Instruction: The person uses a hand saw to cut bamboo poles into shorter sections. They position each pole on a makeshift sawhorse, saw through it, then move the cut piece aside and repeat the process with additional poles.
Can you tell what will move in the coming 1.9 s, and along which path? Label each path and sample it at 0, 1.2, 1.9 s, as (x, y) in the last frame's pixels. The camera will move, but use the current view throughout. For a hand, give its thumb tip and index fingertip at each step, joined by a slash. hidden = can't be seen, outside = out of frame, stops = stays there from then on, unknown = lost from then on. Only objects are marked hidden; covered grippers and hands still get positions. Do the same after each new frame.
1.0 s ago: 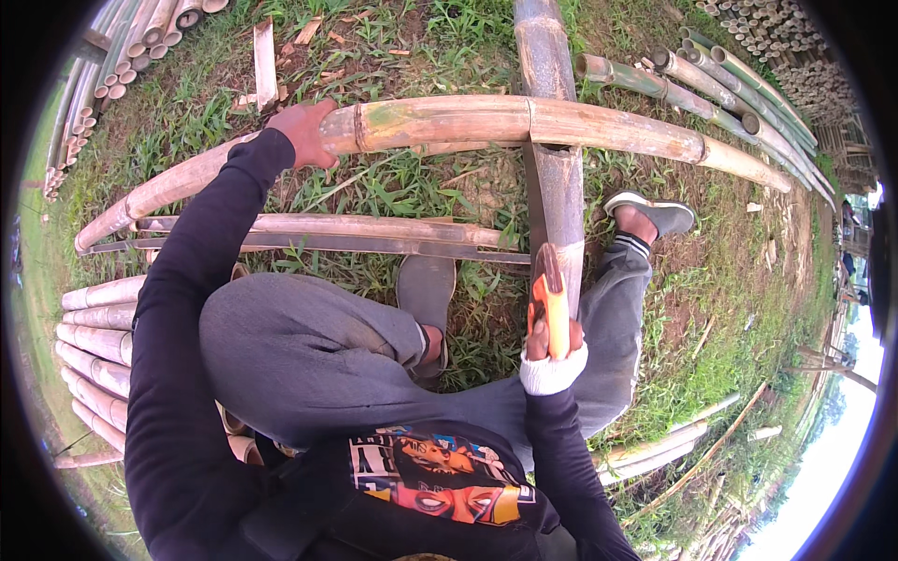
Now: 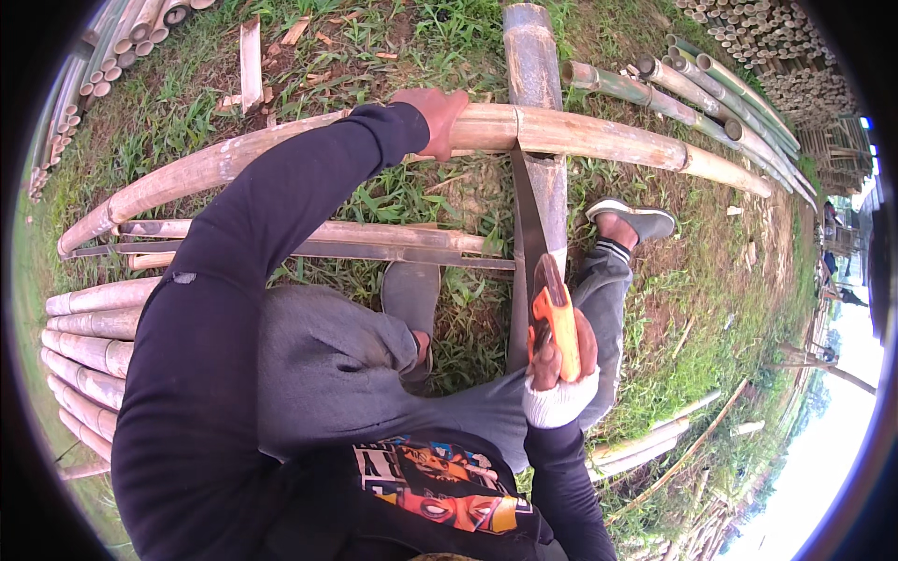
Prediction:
orange-handled hand saw: (544, 278) (531, 265) (526, 149)
right hand: (545, 341)/(577, 302) (525, 319)/(547, 288) (524, 195)/(538, 174)

